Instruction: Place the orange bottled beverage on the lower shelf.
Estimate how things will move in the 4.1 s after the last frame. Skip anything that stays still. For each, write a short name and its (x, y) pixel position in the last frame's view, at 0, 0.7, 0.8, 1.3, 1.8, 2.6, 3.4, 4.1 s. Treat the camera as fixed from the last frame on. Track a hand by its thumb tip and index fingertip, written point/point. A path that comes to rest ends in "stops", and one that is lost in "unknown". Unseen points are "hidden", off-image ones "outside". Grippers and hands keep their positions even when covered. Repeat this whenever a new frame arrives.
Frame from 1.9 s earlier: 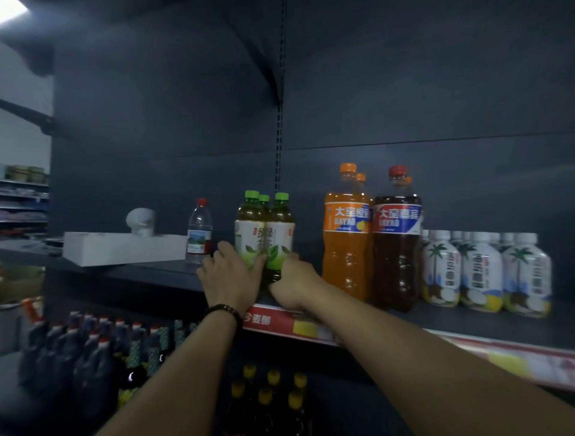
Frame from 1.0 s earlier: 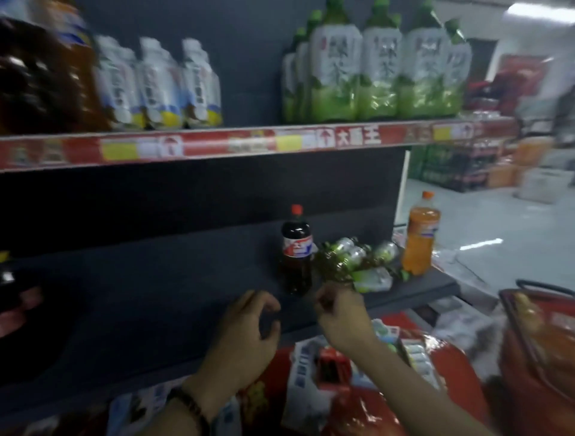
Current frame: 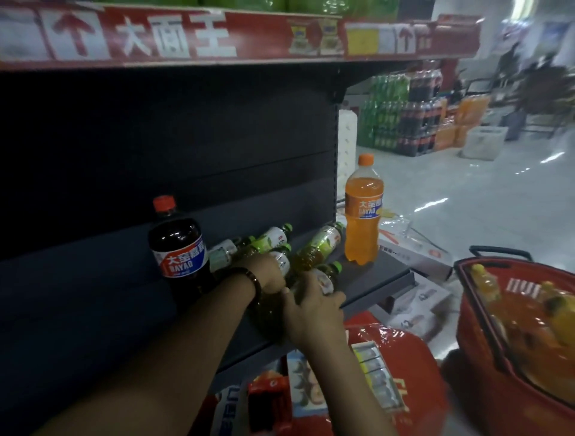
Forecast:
small green tea bottle: (275, 267) (149, 337) outside hidden hidden hidden hidden hidden
small green tea bottle: (316, 283) (223, 336) (104, 406) hidden hidden hidden hidden hidden
left hand: (282, 278)/(270, 261) (191, 324)/(194, 297) (96, 368)/(108, 325) unknown
right hand: (286, 286)/(300, 276) (213, 335)/(251, 285) (114, 381)/(190, 296) unknown

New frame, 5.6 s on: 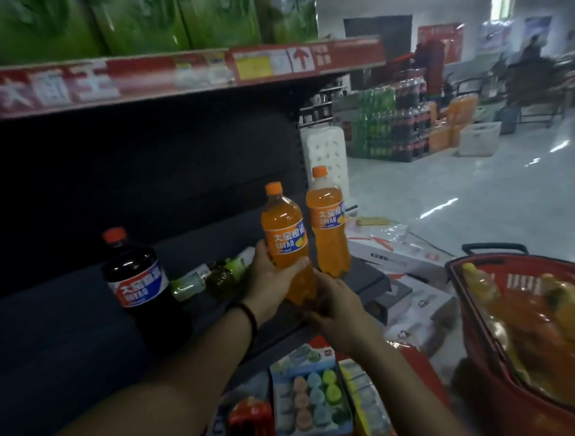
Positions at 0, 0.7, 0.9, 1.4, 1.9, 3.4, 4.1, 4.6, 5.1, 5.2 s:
small green tea bottle: (234, 269) (234, 269) (234, 269) (226, 266) (192, 311) hidden hidden hidden hidden hidden
small green tea bottle: hidden hidden (267, 261) (269, 255) (256, 284) hidden hidden hidden hidden hidden
orange soda bottle: (288, 243) (296, 234) stops
left hand: (309, 261)/(282, 239) (313, 256)/(290, 233) (254, 284)/(252, 262) (237, 288)/(225, 271) (232, 338)/(209, 314) unknown
right hand: (305, 310)/(311, 266) (304, 294)/(310, 267) (286, 303)/(283, 287) (241, 290)/(245, 254) (242, 311)/(249, 296) unknown

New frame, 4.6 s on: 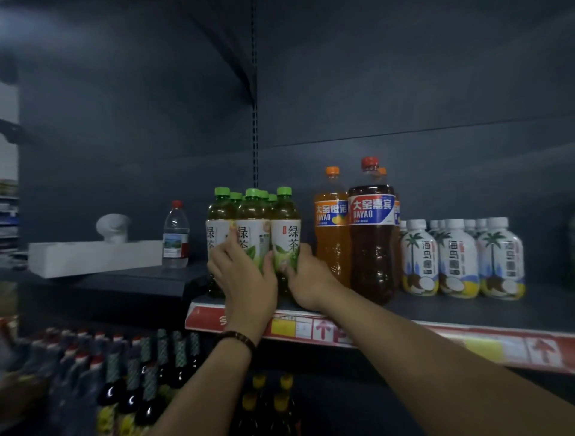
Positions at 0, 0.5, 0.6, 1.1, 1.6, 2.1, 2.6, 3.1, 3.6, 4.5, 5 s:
small green tea bottle: (285, 239) (288, 239) (297, 240) stops
dark cola bottle with red cap: (372, 232) (372, 232) (372, 232) (372, 225) (469, 232) outside outside outside outside outside outside
left hand: (269, 254)/(232, 229) (265, 263)/(246, 245) (271, 260)/(263, 246) (343, 266)/(346, 258) (371, 253)/(371, 261) outside outside outside outside outside outside
right hand: (286, 265)/(292, 255) (295, 273)/(302, 264) (319, 264)/(324, 255) (342, 249)/(385, 234) (445, 258)/(447, 241) outside outside outside outside outside outside

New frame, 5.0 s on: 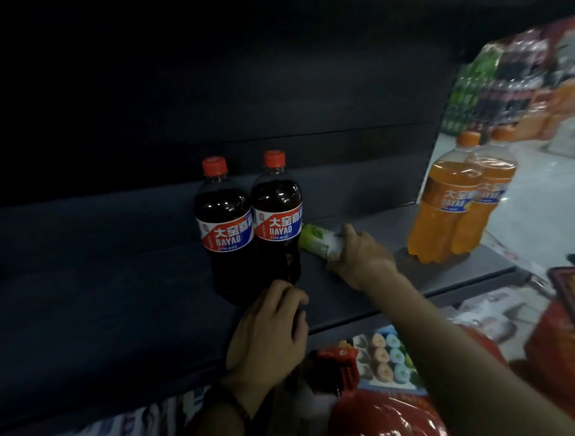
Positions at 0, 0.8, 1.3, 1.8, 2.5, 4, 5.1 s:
small green tea bottle: (323, 244) (384, 326) hidden hidden hidden hidden hidden
orange soda bottle: outside outside outside outside outside (434, 183) (412, 209)
left hand: (304, 315)/(303, 307) (405, 385)/(372, 312) unknown
right hand: (323, 264)/(343, 235) (394, 314)/(405, 261) unknown

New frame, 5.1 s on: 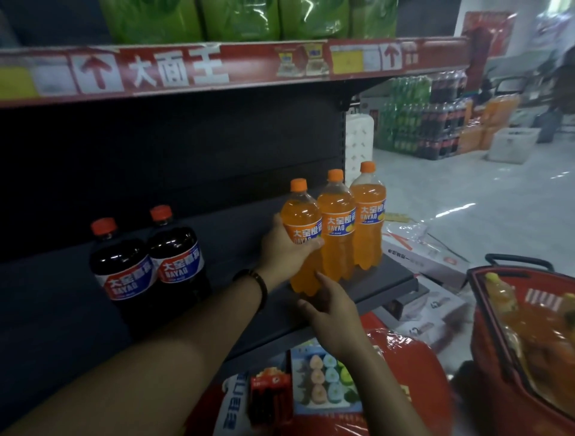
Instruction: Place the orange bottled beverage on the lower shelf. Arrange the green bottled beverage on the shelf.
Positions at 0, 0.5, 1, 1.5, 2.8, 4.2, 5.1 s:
orange soda bottle: outside outside outside outside outside (252, 257) hidden
left hand: (320, 241)/(294, 214) (195, 268)/(203, 256) unknown
right hand: (301, 298)/(321, 265) (241, 297)/(240, 274) unknown

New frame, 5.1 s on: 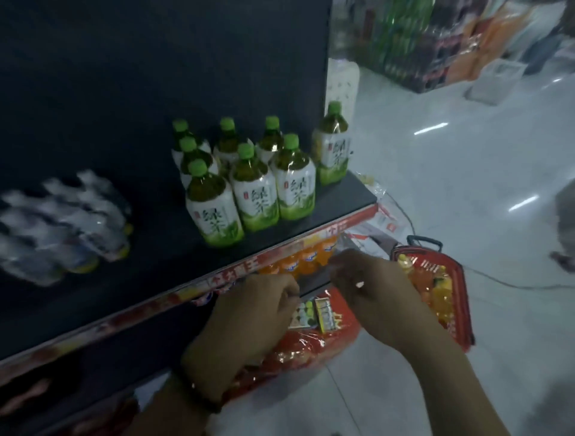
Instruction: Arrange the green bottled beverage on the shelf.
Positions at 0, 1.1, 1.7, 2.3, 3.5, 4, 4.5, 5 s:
large green tea bottle: (332, 146) (332, 146) (335, 143) (333, 139) (337, 125) stops
large green tea bottle: (271, 142) (271, 142) (271, 142) (283, 145) (303, 144) stops
large green tea bottle: (293, 180) (293, 180) (293, 180) (293, 180) (293, 180) (309, 181) (349, 165) (344, 165)
left hand: (300, 293)/(298, 288) (319, 167)/(317, 167) (327, 148)/(305, 120) (285, 132)/(282, 121) (293, 173)/(285, 159) (309, 206)/(291, 176) (354, 181)/(334, 160) (341, 177)/(326, 159)
right hand: (338, 276)/(330, 265) (343, 169)/(335, 162) (341, 157)/(326, 122) (338, 148)/(325, 118) (321, 183)/(323, 158) (317, 184)/(315, 148) (361, 173)/(359, 143) (358, 172)/(365, 167)

